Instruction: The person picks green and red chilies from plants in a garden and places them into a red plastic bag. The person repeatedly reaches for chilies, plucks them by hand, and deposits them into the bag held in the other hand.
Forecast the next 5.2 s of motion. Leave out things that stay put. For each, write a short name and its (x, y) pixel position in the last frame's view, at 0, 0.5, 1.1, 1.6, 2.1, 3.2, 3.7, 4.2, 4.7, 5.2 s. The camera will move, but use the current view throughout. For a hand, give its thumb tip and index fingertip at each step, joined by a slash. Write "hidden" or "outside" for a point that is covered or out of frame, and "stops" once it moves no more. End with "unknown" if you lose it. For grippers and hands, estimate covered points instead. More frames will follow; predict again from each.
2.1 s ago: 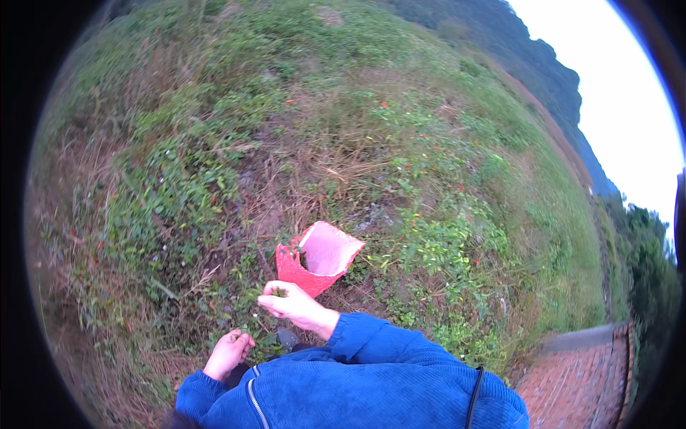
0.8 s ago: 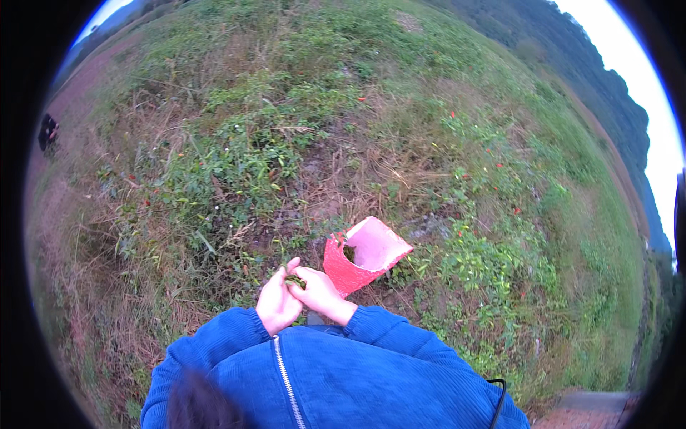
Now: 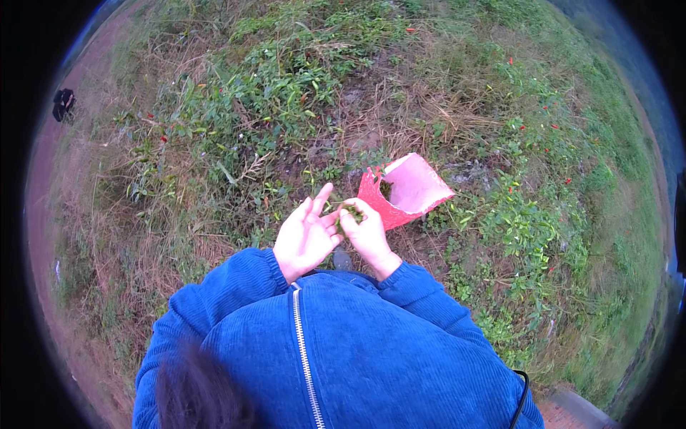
handful of green chilies: (349, 214) (350, 243) (375, 250) (412, 197) hidden hidden hidden hidden hidden hidden
left hand: (312, 196)/(333, 185) (327, 209)/(336, 208) (297, 213)/(297, 224) (308, 289)/(311, 272) (300, 274)/(304, 276) (298, 268)/(298, 265) (296, 263)/(294, 258) (295, 257)/(293, 255) (305, 264)/(304, 263) (299, 262)/(299, 261)
right hand: (341, 213)/(339, 210) (343, 235)/(337, 237) (368, 240)/(368, 248) (420, 178)/(415, 183) (421, 194)/(416, 190) (301, 266)/(306, 264) (297, 258)/(295, 256) (306, 274)/(315, 272) (296, 286)/(303, 281) (297, 267)/(306, 272)

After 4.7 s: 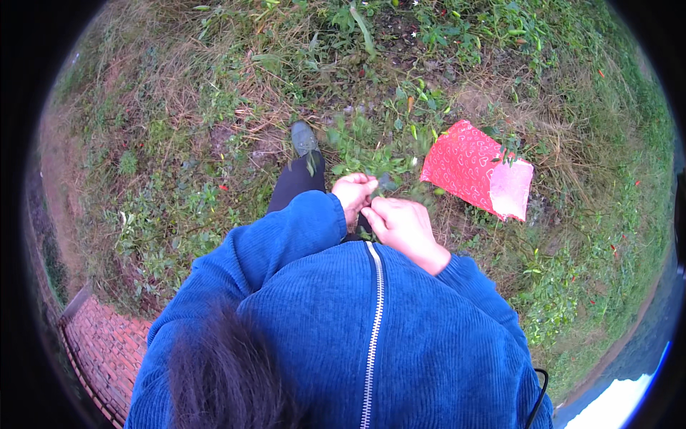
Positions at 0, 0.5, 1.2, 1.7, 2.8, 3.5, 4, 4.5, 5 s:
small bunch of green chilies: hidden (373, 199) (403, 190) (387, 200) (442, 201) hidden hidden hidden (434, 134)
left hand: (377, 184)/(375, 182) (372, 179)/(372, 177) (387, 191)/(382, 179) (386, 180)/(382, 177) (280, 152)/(280, 144) (374, 195)/(387, 185) (390, 176)/(406, 159) (350, 162)/(365, 155) (357, 200)/(370, 191)
right hand: (368, 218)/(378, 215) (372, 188)/(376, 198) (389, 199)/(392, 196) (393, 183)/(375, 182) (442, 181)/(433, 179) (423, 174)/(436, 175) (419, 179)/(415, 185) (415, 124)/(407, 135) (428, 112)/(426, 121)

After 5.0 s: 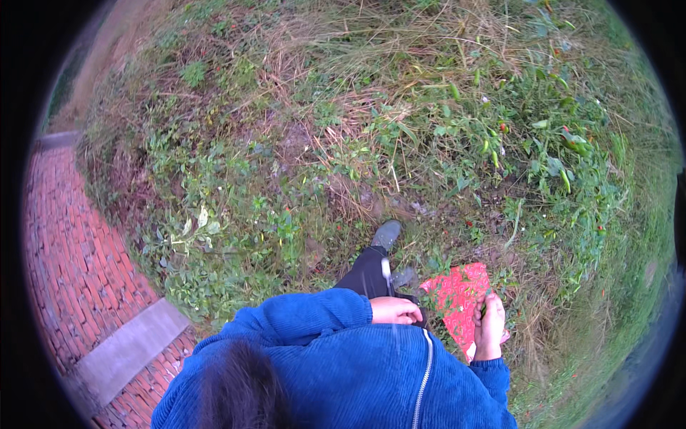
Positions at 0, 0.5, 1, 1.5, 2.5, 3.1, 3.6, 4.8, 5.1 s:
small bunch of green chilies: (482, 311) hidden hidden hidden (520, 306) (467, 339) (465, 346) (495, 305) (488, 305)
left hand: (410, 321)/(420, 318) (481, 290)/(483, 299) (474, 290)/(473, 291) (454, 287)/(461, 289) (458, 290)/(455, 290) (458, 214)/(456, 219) (453, 217)/(449, 221) (477, 292)/(476, 290) (467, 286)/(465, 284)
right hand: (489, 295)/(484, 299) (478, 304)/(471, 303) (502, 324)/(496, 327) (495, 273)/(490, 277) (527, 291)/(520, 294) (464, 333)/(459, 335) (468, 338)/(461, 339) (491, 302)/(493, 295) (489, 301)/(495, 292)

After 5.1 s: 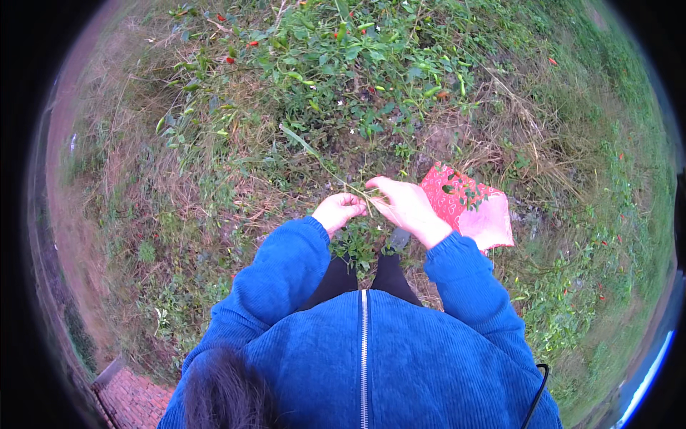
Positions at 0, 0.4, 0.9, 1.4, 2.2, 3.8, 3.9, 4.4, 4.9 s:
small bunch of green chilies: (386, 203) (373, 213) (419, 257) (431, 266) (483, 236) hidden hidden hidden hidden
left hand: (362, 207)/(363, 207) (358, 212)/(362, 208) (379, 233)/(386, 233) (418, 260)/(413, 255) (472, 244)/(464, 222) (394, 161)/(399, 161) (394, 175)/(394, 171) (408, 203)/(407, 210) (390, 184)/(390, 182)
right hand: (376, 200)/(377, 187) (369, 215)/(376, 215) (417, 240)/(412, 243) (419, 264)/(418, 266) (498, 233)/(491, 229) (405, 189)/(408, 179) (393, 192)/(393, 189) (393, 200)/(391, 192) (402, 171)/(398, 166)

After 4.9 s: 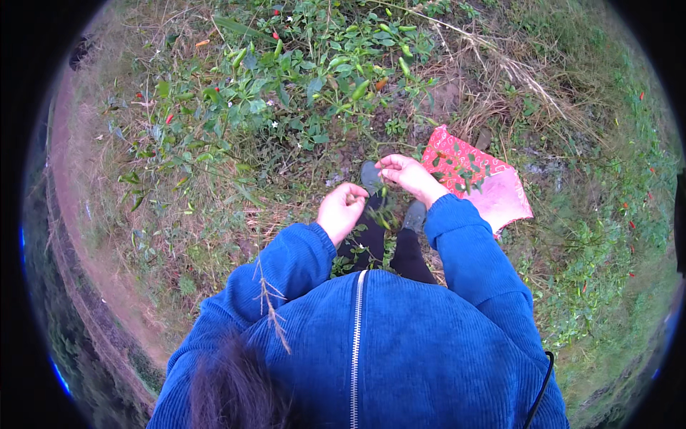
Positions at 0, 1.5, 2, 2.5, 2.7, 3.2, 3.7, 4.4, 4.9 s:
handful of green and orange chilies: hidden (380, 230) (380, 230) (350, 250) (348, 250) (365, 240) (364, 248) (364, 272) (381, 282)
left hand: (364, 199)/(365, 195) (372, 211)/(371, 219) (356, 211)/(362, 215) (366, 225)/(363, 234) (355, 218)/(359, 226) (385, 231)/(384, 239) (357, 220)/(368, 225) (381, 246)/(381, 257) (394, 262)/(396, 271)
right hand: (381, 172)/(376, 167) (375, 207)/(371, 167) (378, 202)/(371, 194) (373, 208)/(370, 206) (375, 200)/(375, 198) (365, 201)/(366, 198) (367, 205)/(366, 193) (380, 204)/(382, 197) (392, 257)/(399, 255)

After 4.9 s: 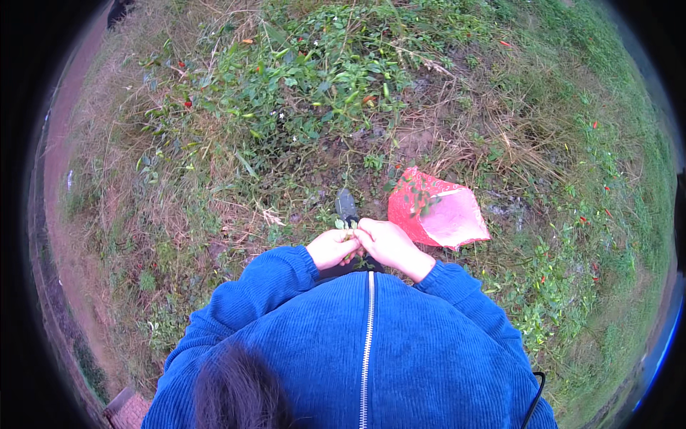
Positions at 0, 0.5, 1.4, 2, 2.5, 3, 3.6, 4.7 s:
handful of green and orange chilies: (348, 247) (343, 235) (346, 197) (348, 178) (342, 201) (337, 198) (341, 214) (333, 221)
left hand: (360, 241)/(361, 251) (348, 217)/(353, 227) (360, 189)/(358, 193) (355, 153)/(361, 158) (350, 182)/(349, 189) (346, 193)/(350, 196) (353, 203)/(356, 211) (341, 207)/(346, 216)
right hand: (359, 232)/(365, 235) (401, 180)/(397, 175) (369, 190)/(371, 189) (365, 200)/(369, 196) (364, 192)/(363, 190) (362, 193)/(360, 185) (381, 182)/(374, 177) (373, 182)/(362, 192)

